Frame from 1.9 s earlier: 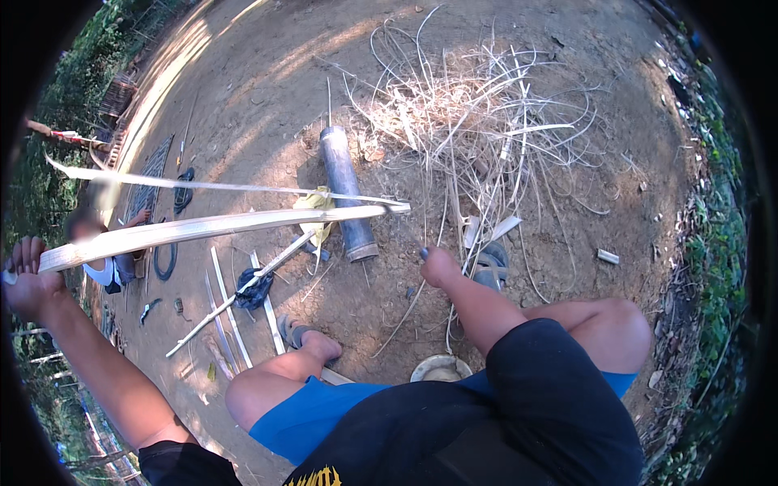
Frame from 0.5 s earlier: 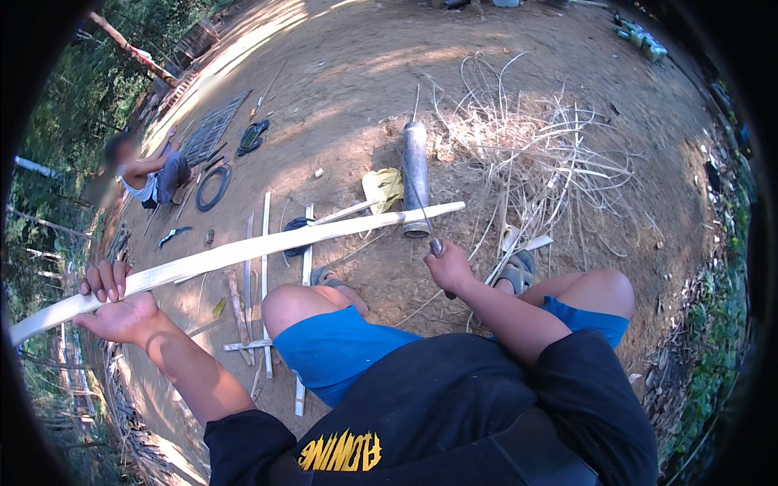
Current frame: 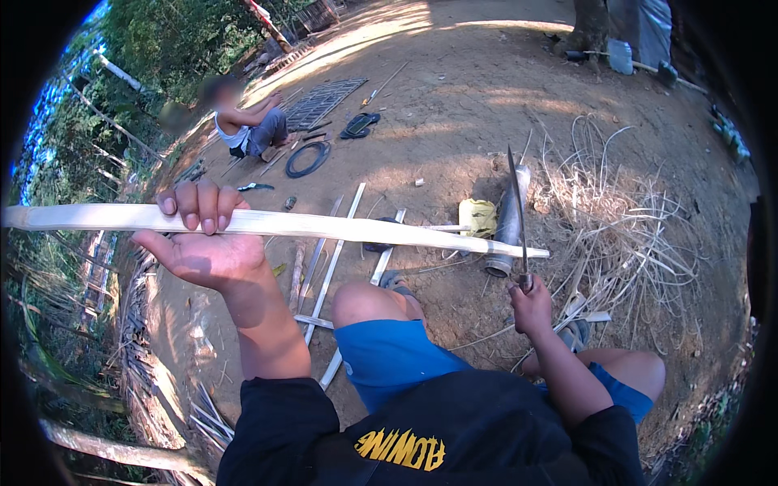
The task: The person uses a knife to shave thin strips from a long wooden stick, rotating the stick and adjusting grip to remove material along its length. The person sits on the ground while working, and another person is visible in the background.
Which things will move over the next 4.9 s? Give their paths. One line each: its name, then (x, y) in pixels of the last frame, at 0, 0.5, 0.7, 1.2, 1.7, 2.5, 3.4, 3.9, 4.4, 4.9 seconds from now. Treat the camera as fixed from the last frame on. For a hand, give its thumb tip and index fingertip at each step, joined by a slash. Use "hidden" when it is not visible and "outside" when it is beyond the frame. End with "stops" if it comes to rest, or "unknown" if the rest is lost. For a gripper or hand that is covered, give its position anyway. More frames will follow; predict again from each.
long pale wooden stick: (274, 224) (331, 208) (336, 225) (322, 244) (326, 261) (416, 245) (434, 234) (425, 227) (431, 224) (442, 223)
long knife with dark handle: (521, 219) (534, 217) (534, 219) (530, 211) (523, 210) (473, 215) (516, 202) (527, 213) (496, 200) (554, 218)
left hand: (131, 240)/(174, 209) (246, 219)/(278, 176) (196, 276)/(215, 214) (130, 342)/(128, 286) (140, 374)/(158, 347) (176, 395)/(209, 366) (164, 386)/(206, 363) (160, 380)/(197, 355) (159, 375)/(200, 352) (169, 376)/(202, 353)
right hand: (513, 287)/(520, 287) (520, 281)/(527, 281) (520, 282)/(527, 284) (520, 282)/(527, 279) (513, 288)/(521, 281) (490, 288)/(499, 274) (520, 265)/(527, 256) (526, 265)/(531, 259) (523, 254)/(527, 246) (542, 253)/(546, 251)

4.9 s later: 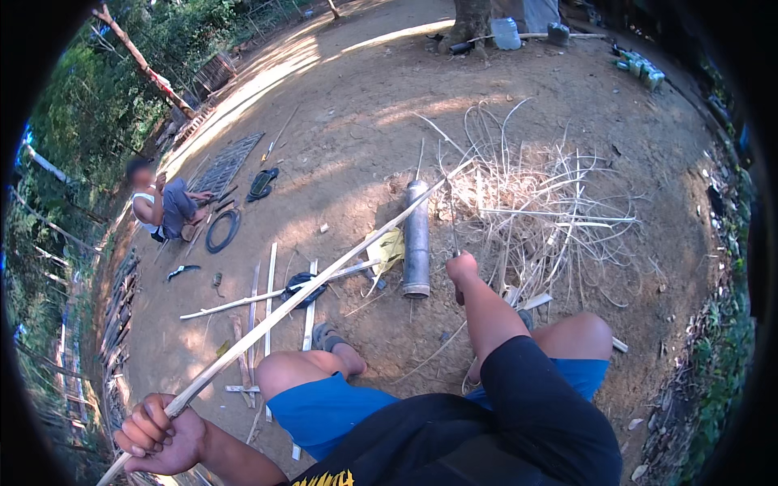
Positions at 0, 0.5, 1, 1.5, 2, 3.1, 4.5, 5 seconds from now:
long pale wooden stick: (295, 299) (267, 324) (270, 357) (276, 353) (285, 325) (277, 273) (322, 228) (319, 227)
long knife with dark handle: (453, 225) (469, 231) (263, 337) (351, 276) (397, 238) (393, 231) (373, 208) (387, 203)
left hand: (132, 474)/(148, 455) (133, 483)/(149, 460) outside outside/(181, 484) (149, 483)/(165, 464) (67, 440)/(66, 411) (113, 319)/(150, 302) (106, 309)/(139, 288)
right hand: (450, 264)/(456, 259) (452, 276)/(455, 274) (368, 380)/(368, 362) (402, 334)/(405, 322) (423, 297)/(424, 285) (429, 279)/(430, 270) (416, 244)/(415, 237) (437, 229)/(435, 225)

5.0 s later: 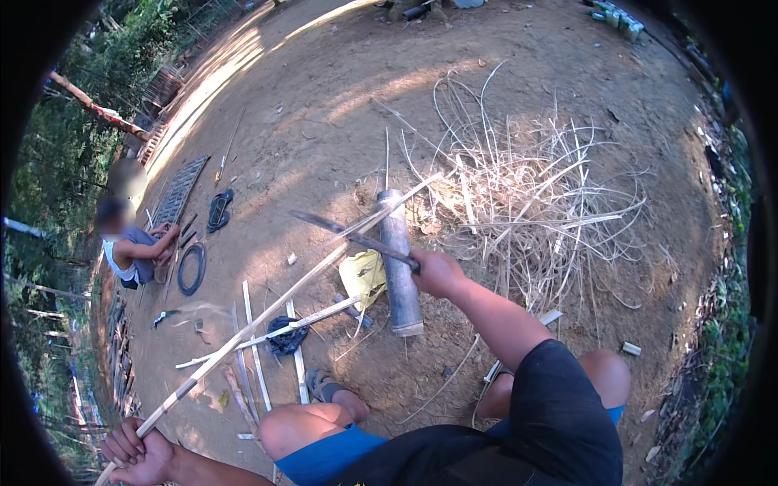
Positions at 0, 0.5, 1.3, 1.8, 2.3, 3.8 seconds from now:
long pale wooden stick: (277, 305) (266, 310) (243, 329) (263, 258) (252, 242) outside
long knife with dark handle: (359, 238) (439, 226) (375, 277) (426, 230) (445, 241) (416, 311)
right hand: (425, 264)/(422, 256) (438, 257)/(440, 262) (420, 328)/(420, 317) (440, 263)/(439, 258) (434, 267)/(436, 271) (424, 363)/(426, 357)

